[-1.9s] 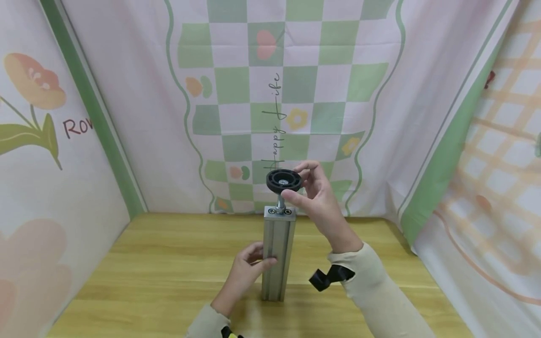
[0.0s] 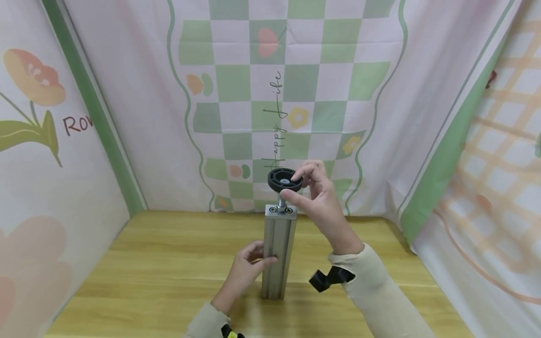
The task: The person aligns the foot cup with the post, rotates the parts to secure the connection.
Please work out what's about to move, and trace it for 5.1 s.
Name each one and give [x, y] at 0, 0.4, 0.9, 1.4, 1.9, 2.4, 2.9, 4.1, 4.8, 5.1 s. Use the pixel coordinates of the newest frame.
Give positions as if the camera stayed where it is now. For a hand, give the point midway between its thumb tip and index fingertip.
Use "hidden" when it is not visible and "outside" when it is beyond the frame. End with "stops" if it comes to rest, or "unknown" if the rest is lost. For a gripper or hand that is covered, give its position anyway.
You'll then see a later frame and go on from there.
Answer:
right hand: [299, 186] [307, 170] [303, 175] [305, 183] [301, 185] [305, 168] [304, 176] [304, 169] [303, 176] [306, 182]

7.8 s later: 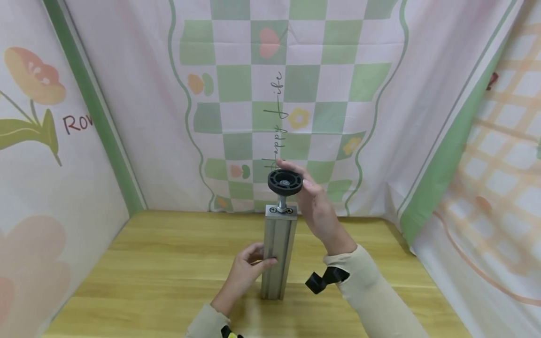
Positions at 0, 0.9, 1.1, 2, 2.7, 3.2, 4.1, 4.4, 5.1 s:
right hand: [303, 172] [305, 180] [304, 183] [302, 171] [303, 177] [303, 185] [303, 172] [304, 178] [301, 187]

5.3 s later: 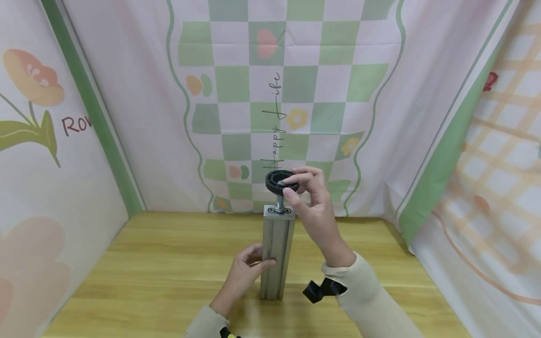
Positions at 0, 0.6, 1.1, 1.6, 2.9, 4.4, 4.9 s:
right hand: [296, 188] [302, 168] [301, 173] [306, 184] [300, 168] [302, 188] [306, 169]

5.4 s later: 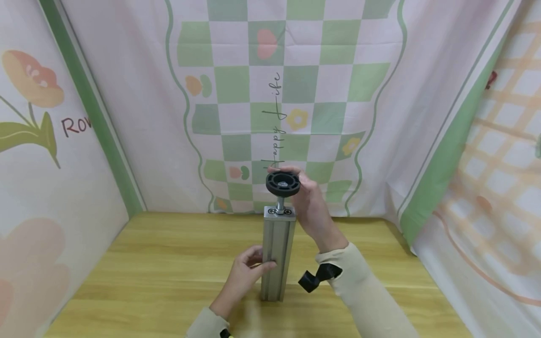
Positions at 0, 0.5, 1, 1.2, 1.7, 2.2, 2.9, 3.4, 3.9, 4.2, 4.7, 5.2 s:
right hand: [300, 172] [303, 174] [306, 185] [303, 189] [309, 174] [304, 166] [303, 175] [305, 186] [298, 186] [301, 176] [301, 174] [305, 179]

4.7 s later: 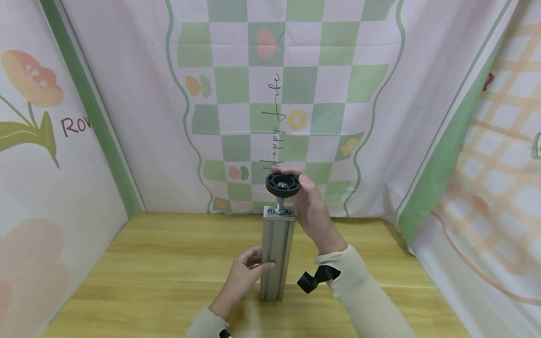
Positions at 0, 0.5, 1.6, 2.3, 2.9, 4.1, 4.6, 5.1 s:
right hand: [301, 174] [305, 179] [304, 176] [303, 175] [307, 186] [302, 171] [301, 176] [304, 189]

